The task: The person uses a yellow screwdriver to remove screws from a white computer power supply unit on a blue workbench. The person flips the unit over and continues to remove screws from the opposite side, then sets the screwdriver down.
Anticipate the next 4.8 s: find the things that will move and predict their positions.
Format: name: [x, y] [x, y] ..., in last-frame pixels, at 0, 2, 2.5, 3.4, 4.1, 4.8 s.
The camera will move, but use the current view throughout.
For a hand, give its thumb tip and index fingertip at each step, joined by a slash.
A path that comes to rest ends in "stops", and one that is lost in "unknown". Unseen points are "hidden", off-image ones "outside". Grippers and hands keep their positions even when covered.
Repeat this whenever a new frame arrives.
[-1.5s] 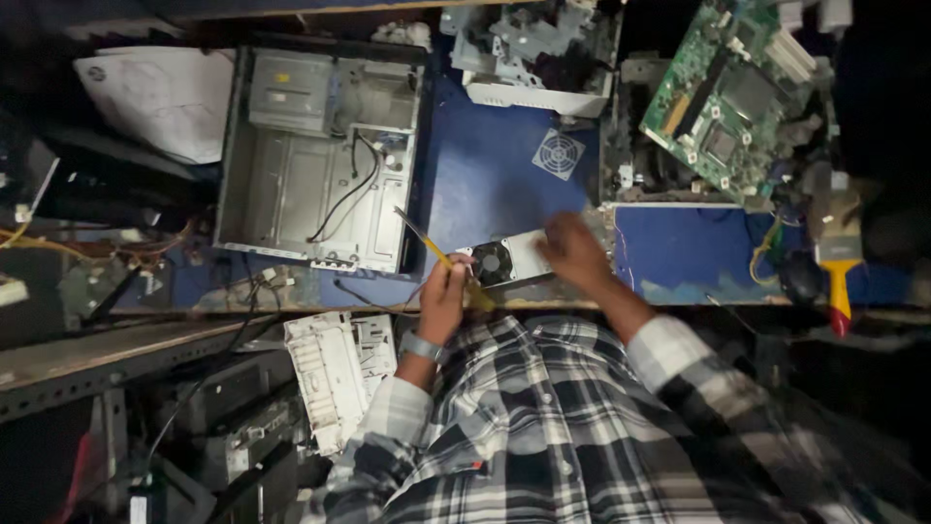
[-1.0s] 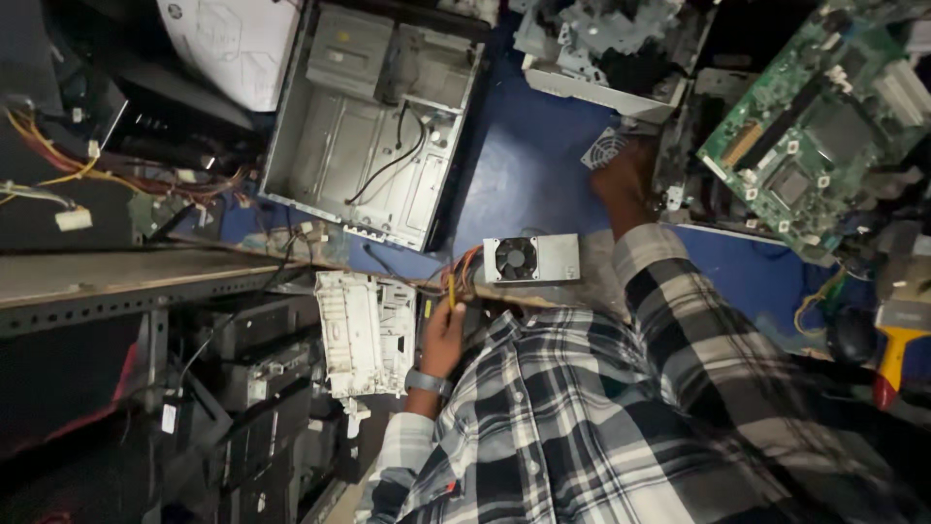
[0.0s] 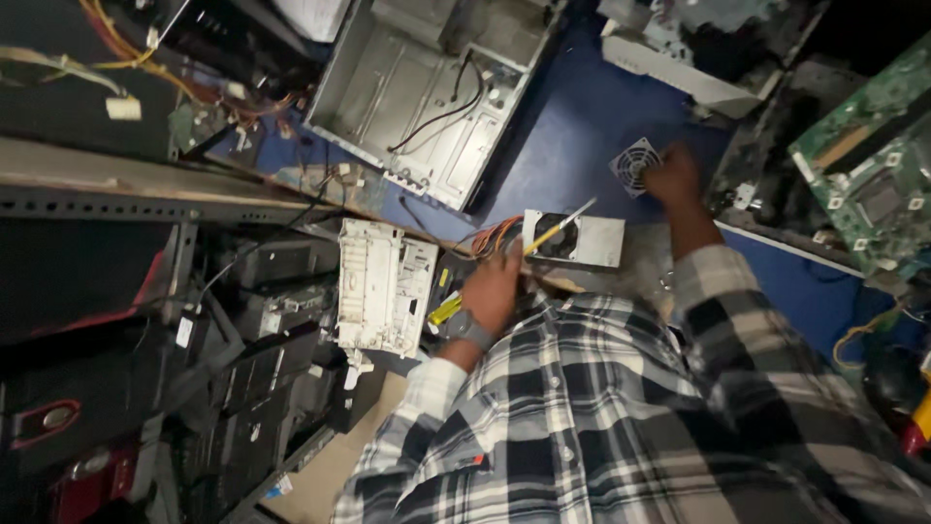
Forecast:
yellow screwdriver: [521, 253] [533, 223] [548, 239] [527, 200] stops
white square fan grille: [636, 166] [558, 235] [559, 255] [560, 234] stops
left hand: [506, 278]/[517, 241] [528, 243]/[542, 225] [533, 253]/[556, 241] [537, 253]/[530, 211] [537, 255]/[533, 212] [538, 253]/[538, 215]

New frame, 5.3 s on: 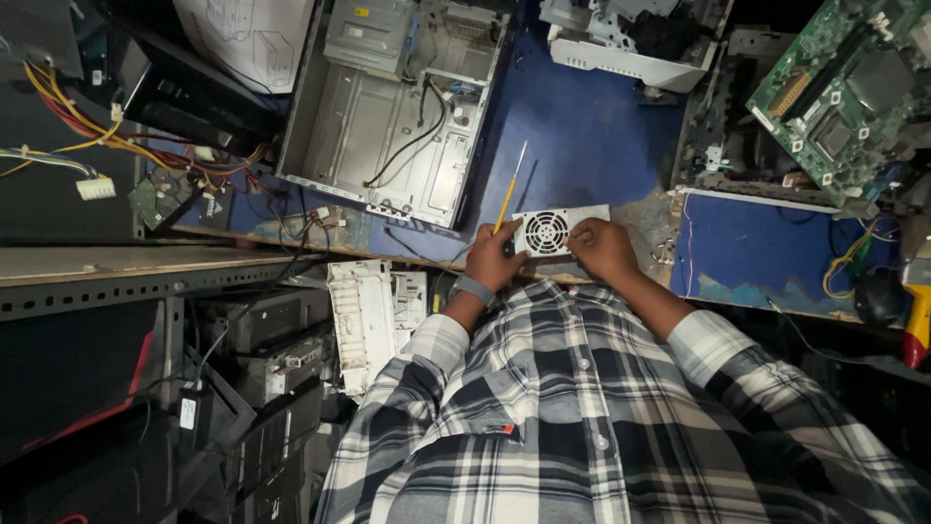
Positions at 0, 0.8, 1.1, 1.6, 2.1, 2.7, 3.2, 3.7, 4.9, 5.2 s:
left hand: [527, 256]/[519, 220] [526, 257]/[519, 220] [523, 252]/[519, 221] [525, 254]/[519, 220] [517, 234]/[517, 221] [532, 247]/[518, 251] [533, 247]/[518, 246] [529, 246]/[521, 240] stops

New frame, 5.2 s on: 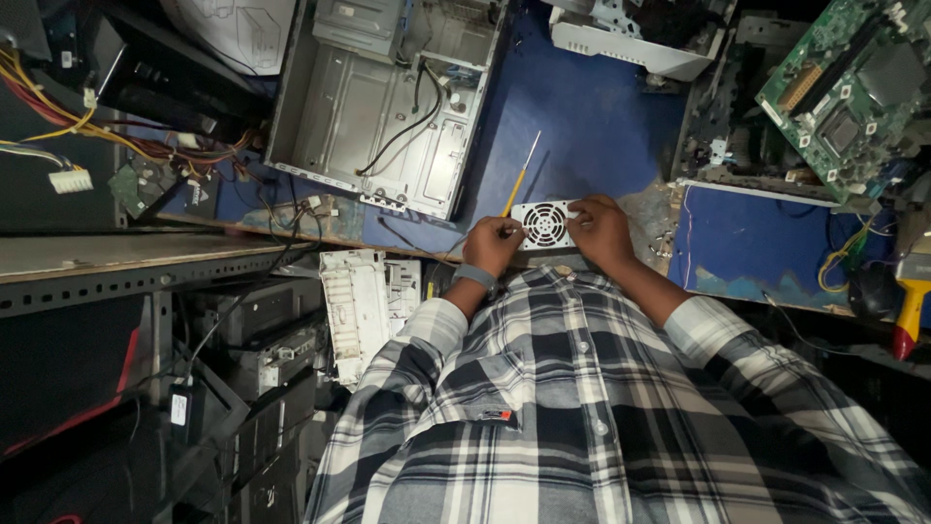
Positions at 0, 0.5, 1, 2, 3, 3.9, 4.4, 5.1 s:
yellow screwdriver: [514, 195] [513, 195] [514, 195] [515, 194] [538, 199] [712, 312] [727, 302] [714, 283]
left hand: [525, 234]/[519, 227] [526, 232]/[519, 226] [526, 232]/[519, 226] [527, 234]/[520, 227] [553, 235]/[559, 224] [630, 247]/[636, 240] [634, 235]/[632, 233] [621, 233]/[625, 227]
right hand: [570, 222]/[572, 208] [571, 221]/[573, 207] [570, 221]/[572, 207] [569, 220]/[572, 206] [552, 288]/[558, 275] [695, 338]/[704, 366] [710, 335]/[715, 359] [708, 324]/[720, 350]

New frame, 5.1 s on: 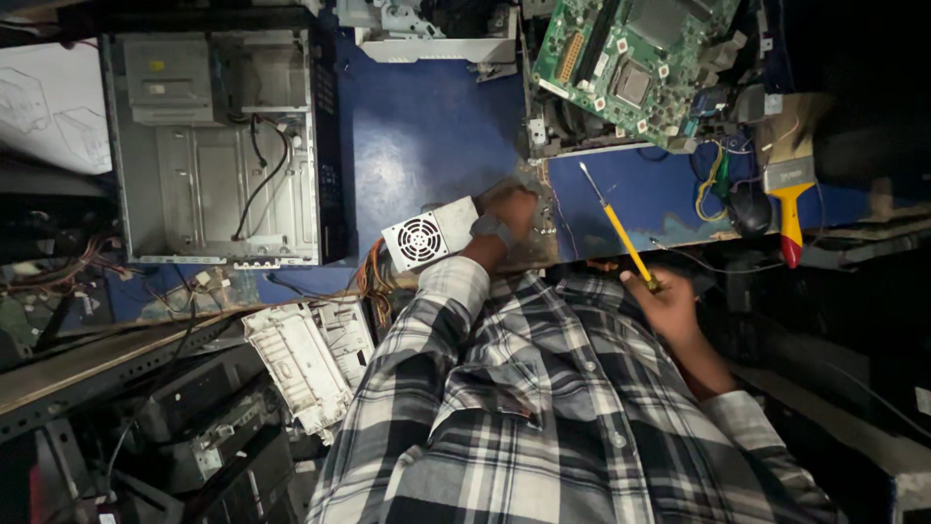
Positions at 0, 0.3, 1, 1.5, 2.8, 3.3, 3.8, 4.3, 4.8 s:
yellow screwdriver: [623, 236] [625, 238] [622, 233] [557, 227] [522, 260] [527, 244] [536, 245] [526, 236] [516, 232]
small screw: hidden hidden hidden [461, 196] [421, 217] [431, 197] [461, 208] stops
left hand: [527, 213]/[530, 205] [519, 212]/[521, 204] [529, 221]/[531, 219] [458, 202]/[460, 190] [414, 221]/[421, 210] [427, 204]/[428, 187] [470, 214]/[469, 205] [479, 237]/[477, 224] [477, 241]/[466, 238]
right hand: [627, 277]/[645, 298] [628, 279]/[639, 296] [623, 277]/[631, 293] [592, 268]/[595, 267] [565, 309]/[573, 291] [589, 290]/[600, 260] [586, 281]/[596, 259] [583, 270]/[575, 241] [578, 254]/[553, 227]

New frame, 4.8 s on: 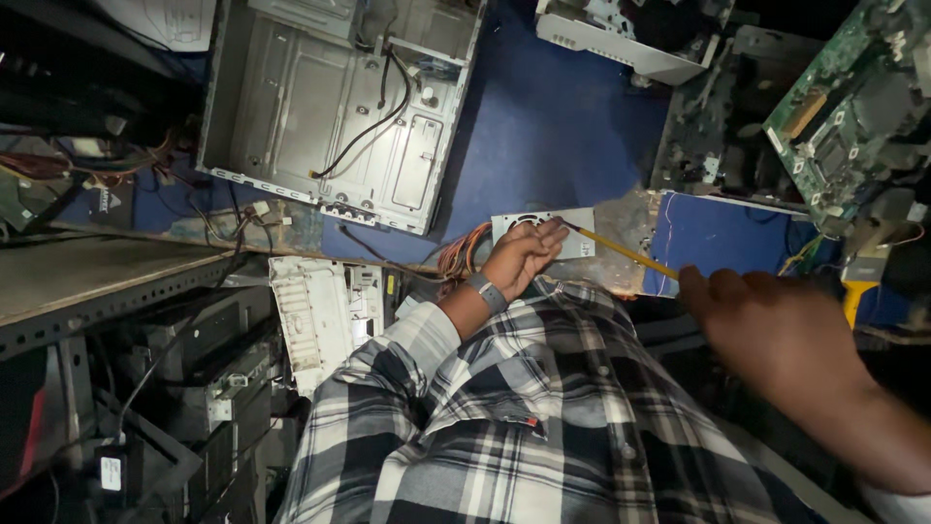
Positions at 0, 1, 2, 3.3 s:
yellow screwdriver: [649, 263] [625, 238] [619, 217] [599, 164]
left hand: [542, 246]/[534, 240] [537, 231]/[537, 224] [517, 258]/[516, 206] [630, 371]/[659, 321]
right hand: [717, 305]/[695, 270] [681, 269]/[680, 257] [663, 230]/[666, 229] [612, 237]/[625, 229]

